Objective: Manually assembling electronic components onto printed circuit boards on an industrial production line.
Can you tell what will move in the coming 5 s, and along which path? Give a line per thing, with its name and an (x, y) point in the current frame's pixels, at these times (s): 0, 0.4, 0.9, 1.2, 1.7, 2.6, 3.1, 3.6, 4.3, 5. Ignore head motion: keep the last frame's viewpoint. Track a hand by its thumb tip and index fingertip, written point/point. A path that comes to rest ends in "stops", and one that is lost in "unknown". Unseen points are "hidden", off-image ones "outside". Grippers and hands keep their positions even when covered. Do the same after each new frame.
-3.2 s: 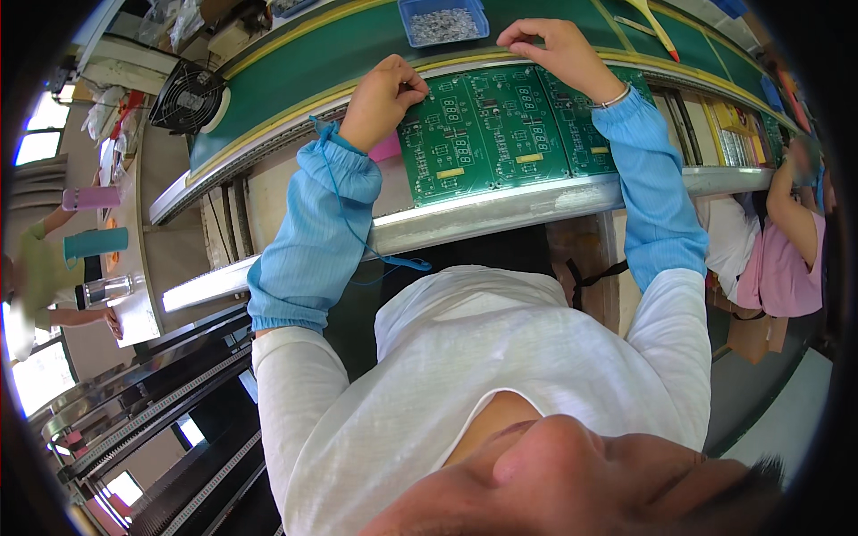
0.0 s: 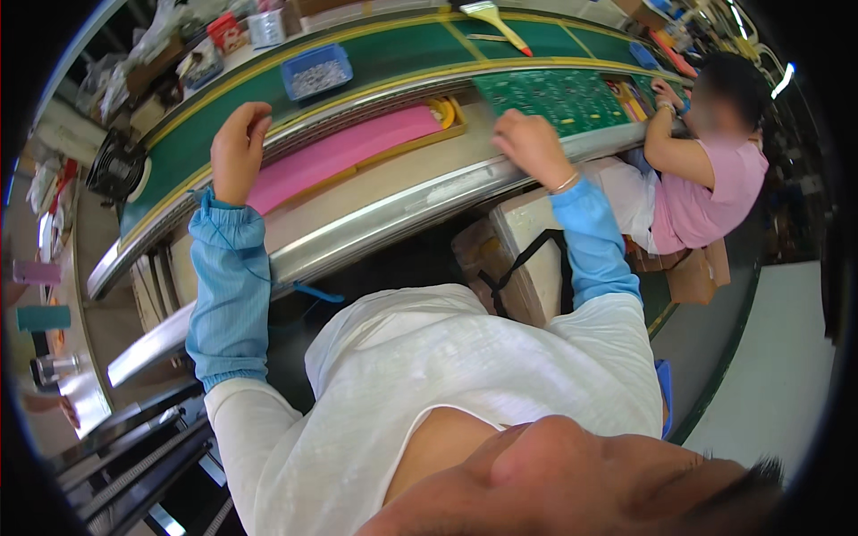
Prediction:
green printed circuit board: (527, 102) hidden hidden hidden hidden (564, 102) stops
green printed circuit board: hidden hidden outside outside outside (307, 530) (262, 91) (353, 132) (376, 161) (369, 162)
green printed circuit board: hidden hidden hidden hidden hidden (302, 509) (272, 99) (328, 127) (245, 216) (246, 212)
left hand: (266, 125)/(266, 117) (169, 354)/(162, 346) outside outside outside outside (227, 204)/(241, 186) (220, 146)/(248, 145) (203, 243)/(213, 234) (183, 174)/(176, 167)
right hand: (489, 145)/(493, 138) (519, 104)/(519, 97) (338, 121)/(330, 117) (342, 119)/(332, 119) (338, 130)/(328, 130) (340, 156)/(332, 153) (346, 196)/(317, 115) (425, 94)/(403, 92) (421, 119)/(409, 117) (403, 80)/(407, 91)

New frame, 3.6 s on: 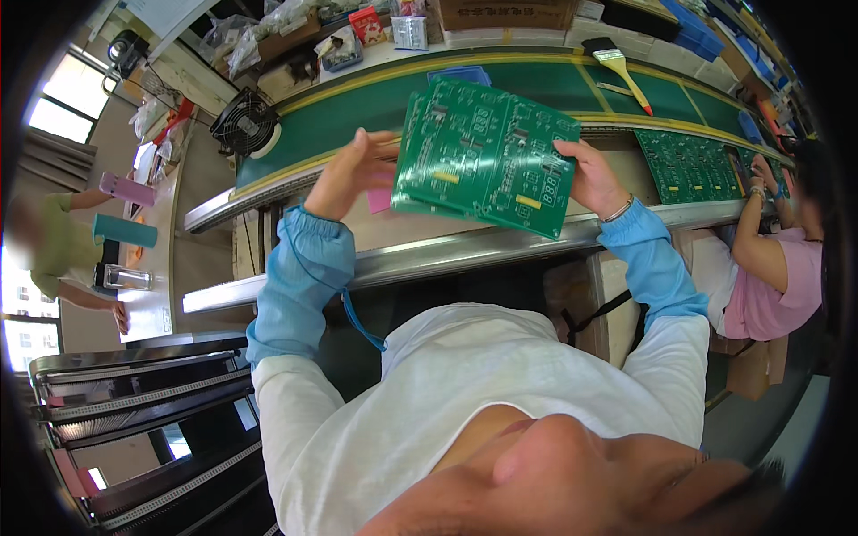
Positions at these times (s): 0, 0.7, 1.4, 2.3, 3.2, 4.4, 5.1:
green printed circuit board: (488, 158) (499, 185) (492, 185) stops
green printed circuit board: (469, 150) (371, 205) stops
left hand: (365, 139)/(389, 144) (321, 215)/(332, 210) (321, 151)/(314, 143) (453, 89)/(454, 83) (463, 133)/(463, 134) (471, 141)/(467, 136) (456, 94)/(452, 91)
right hand: (557, 140)/(538, 133) (546, 158)/(536, 153) (536, 118)/(537, 128) (468, 90)/(463, 86) (505, 115)/(512, 112) (520, 117)/(519, 113) (526, 128)/(526, 124)

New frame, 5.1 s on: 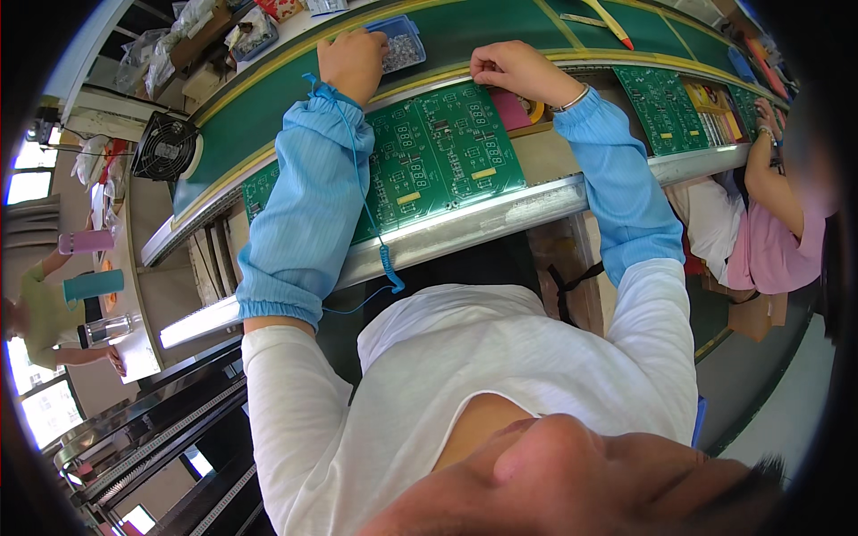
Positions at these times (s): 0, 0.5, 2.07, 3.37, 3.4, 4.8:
left hand: (385, 51)/(381, 48) (360, 89)/(365, 82) (390, 117)/(381, 115) stops
right hand: (478, 77)/(478, 73) (479, 80)/(482, 77) (441, 56)/(442, 50) (460, 60)/(452, 57) (460, 60)/(452, 58) (454, 99)/(459, 95)

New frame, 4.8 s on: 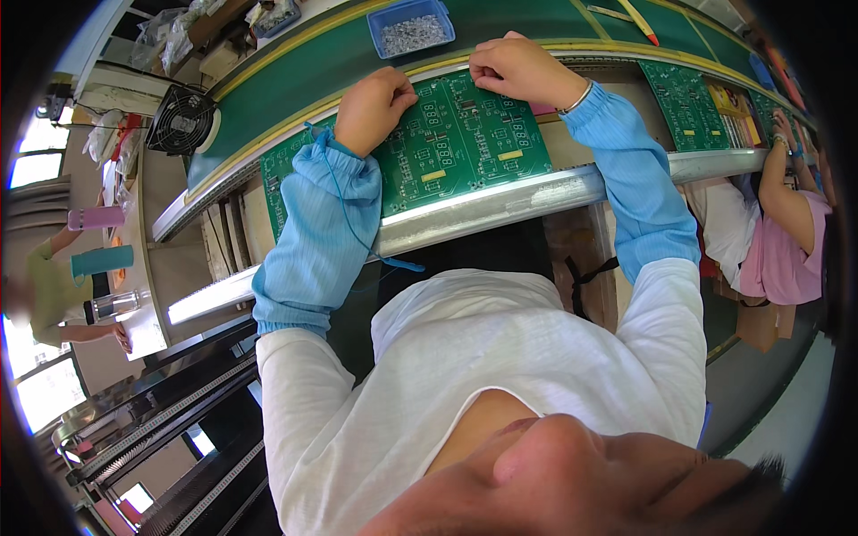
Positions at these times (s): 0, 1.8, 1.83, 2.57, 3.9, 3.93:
left hand: (412, 98)/(406, 93) (395, 38)/(395, 28) (394, 37)/(394, 28) (383, 66)/(392, 65) (402, 102)/(400, 99) (402, 102)/(400, 99)
right hand: (480, 81)/(485, 78) (422, 27)/(430, 22) (421, 26)/(428, 21) (418, 29)/(419, 28) (481, 41)/(477, 37) (482, 41)/(479, 38)

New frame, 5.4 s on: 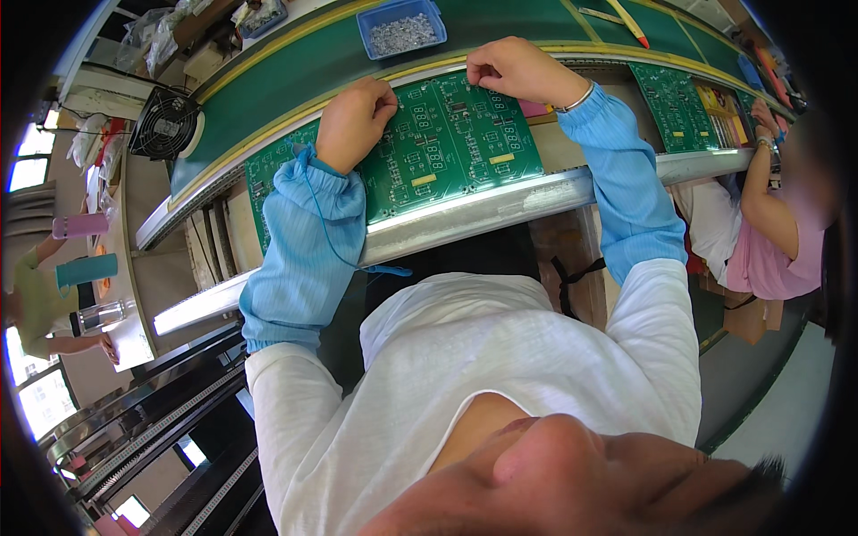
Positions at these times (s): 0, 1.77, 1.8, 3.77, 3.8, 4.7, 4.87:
left hand: (391, 110)/(389, 104) (391, 39)/(381, 30) (390, 37)/(382, 29) (416, 75)/(418, 71) (416, 75)/(418, 72) (416, 79)/(418, 77) (416, 82)/(417, 81)
right hand: (482, 82)/(476, 77) (406, 28)/(406, 24) (404, 24)/(410, 23) (499, 64)/(499, 58) stops

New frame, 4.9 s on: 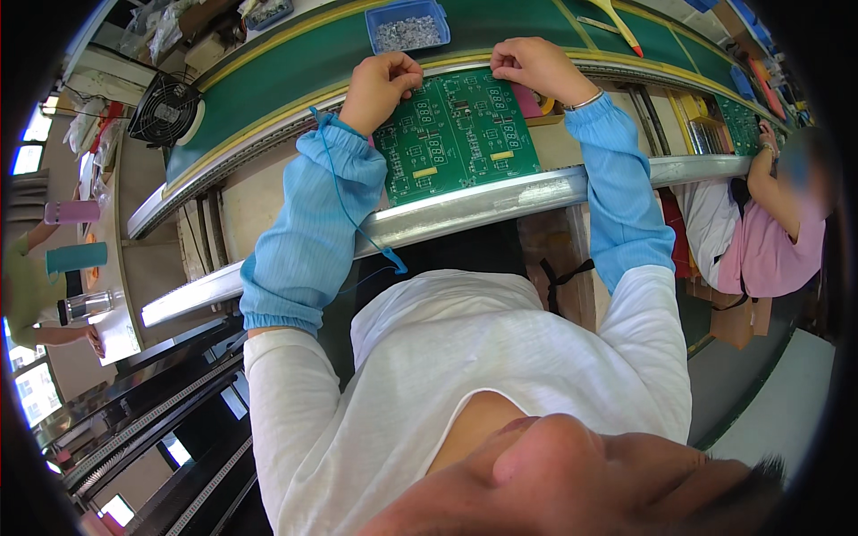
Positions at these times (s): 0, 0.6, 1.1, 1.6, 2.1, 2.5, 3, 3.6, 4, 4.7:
left hand: (418, 80)/(418, 79) (425, 79)/(422, 74) (422, 80)/(421, 76) (425, 79)/(415, 78) (422, 79)/(412, 79) (423, 79)/(413, 80) (424, 81)/(415, 80) (415, 31)/(409, 25) (406, 28)/(400, 24) (388, 70)/(396, 66)
right hand: (494, 66)/(498, 61) (413, 29)/(416, 28) (415, 20)/(417, 17) (430, 7)/(430, 0) (492, 37)/(490, 31) (494, 43)/(493, 37) (495, 45)/(494, 38) (477, 74)/(472, 68) (471, 83)/(468, 79) (472, 87)/(467, 84)

